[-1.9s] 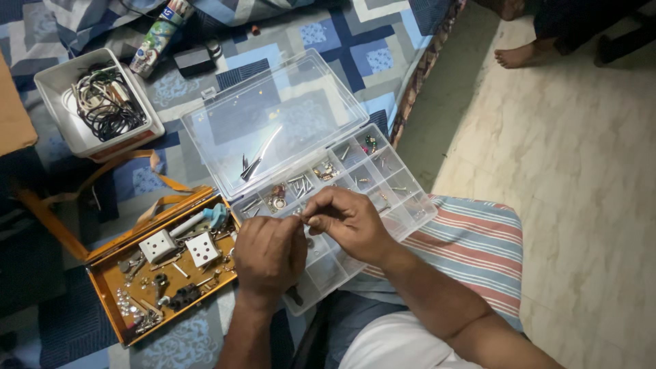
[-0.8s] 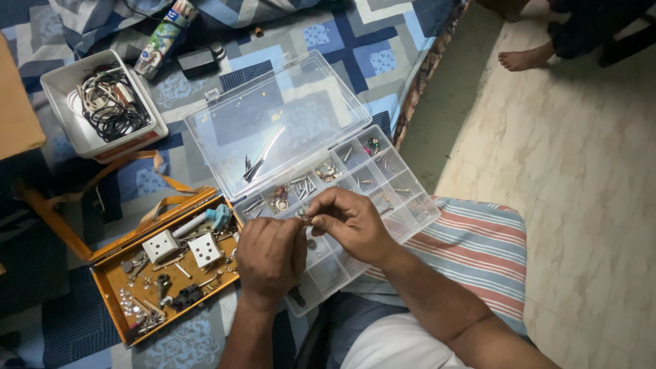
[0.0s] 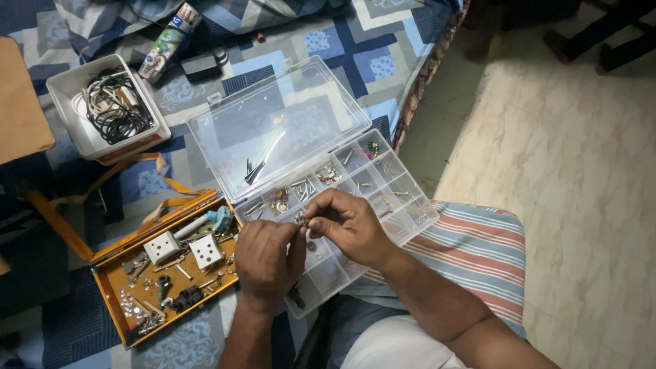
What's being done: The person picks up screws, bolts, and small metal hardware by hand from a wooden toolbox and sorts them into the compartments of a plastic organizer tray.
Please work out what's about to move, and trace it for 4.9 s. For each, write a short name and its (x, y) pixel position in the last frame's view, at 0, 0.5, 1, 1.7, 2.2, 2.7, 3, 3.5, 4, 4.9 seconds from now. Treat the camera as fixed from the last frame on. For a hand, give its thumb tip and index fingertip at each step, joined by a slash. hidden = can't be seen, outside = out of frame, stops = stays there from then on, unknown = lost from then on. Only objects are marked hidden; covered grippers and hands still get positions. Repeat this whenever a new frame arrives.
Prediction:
left hand: (304, 227)/(296, 229) (303, 226)/(296, 219) (301, 227)/(302, 220) (303, 226)/(300, 219) (307, 225)/(300, 218) (304, 229)/(301, 219) (303, 228)/(299, 220) (307, 228)/(299, 219) (312, 225)/(302, 211) (303, 224)/(300, 207)

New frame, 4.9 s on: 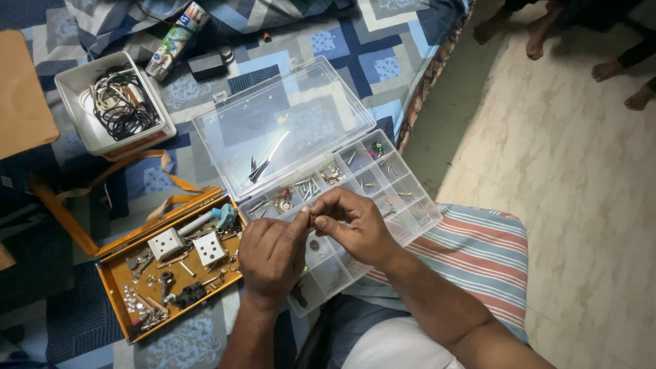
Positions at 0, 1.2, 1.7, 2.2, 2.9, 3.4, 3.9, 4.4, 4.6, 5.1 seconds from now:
left hand: (309, 223)/(307, 206) (303, 229)/(310, 213) (310, 224)/(302, 218) (306, 223)/(299, 222) (306, 227)/(295, 217) (307, 224)/(301, 216) stops

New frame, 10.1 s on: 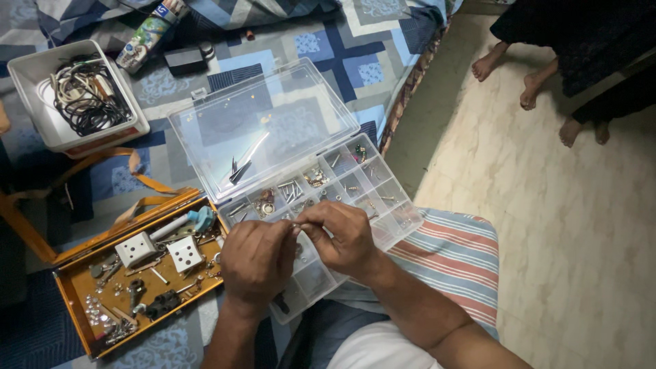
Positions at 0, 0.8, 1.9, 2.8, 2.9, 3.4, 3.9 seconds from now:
small metal screw piece: (296, 225) (295, 222) (292, 220) (297, 215) (297, 214) (301, 213) (301, 218)

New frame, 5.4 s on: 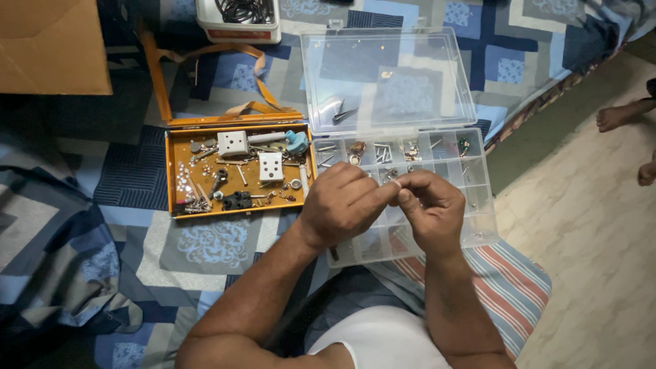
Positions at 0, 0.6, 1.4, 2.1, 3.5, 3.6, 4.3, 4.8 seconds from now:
small metal screw piece: (398, 184) (430, 178) (373, 227) (376, 204) (383, 204) (389, 198) (384, 187) (380, 186)
left hand: (393, 197)/(393, 186) (320, 121)/(322, 131) (325, 140)/(337, 161) (322, 146)/(338, 161) (352, 180)/(349, 174) (363, 197)/(360, 190) (367, 190)/(368, 181) (365, 190)/(370, 180)
right hand: (396, 188)/(395, 183) (416, 192)/(417, 181) (375, 229)/(377, 218) (391, 209)/(386, 207) (384, 214)/(391, 204) (390, 207)/(401, 198) (389, 202)/(400, 196) (388, 198)/(401, 186)

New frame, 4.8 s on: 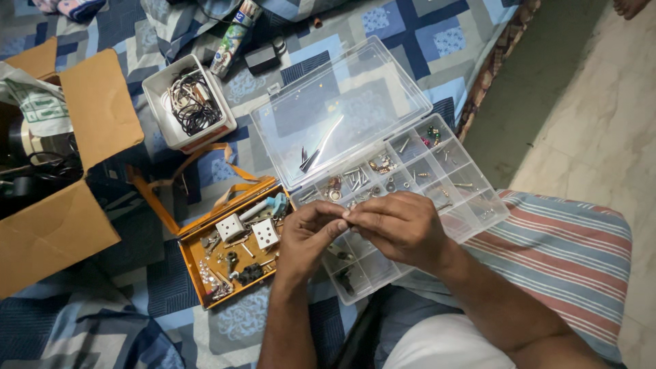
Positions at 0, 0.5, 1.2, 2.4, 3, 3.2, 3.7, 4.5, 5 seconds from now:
left hand: (344, 225)/(345, 213) (345, 224)/(347, 215) (344, 223)/(344, 218) (342, 223)/(343, 215) (343, 223)/(343, 217) (343, 224)/(345, 217) (341, 224)/(337, 205) (349, 223)/(347, 199) (350, 221)/(344, 191)

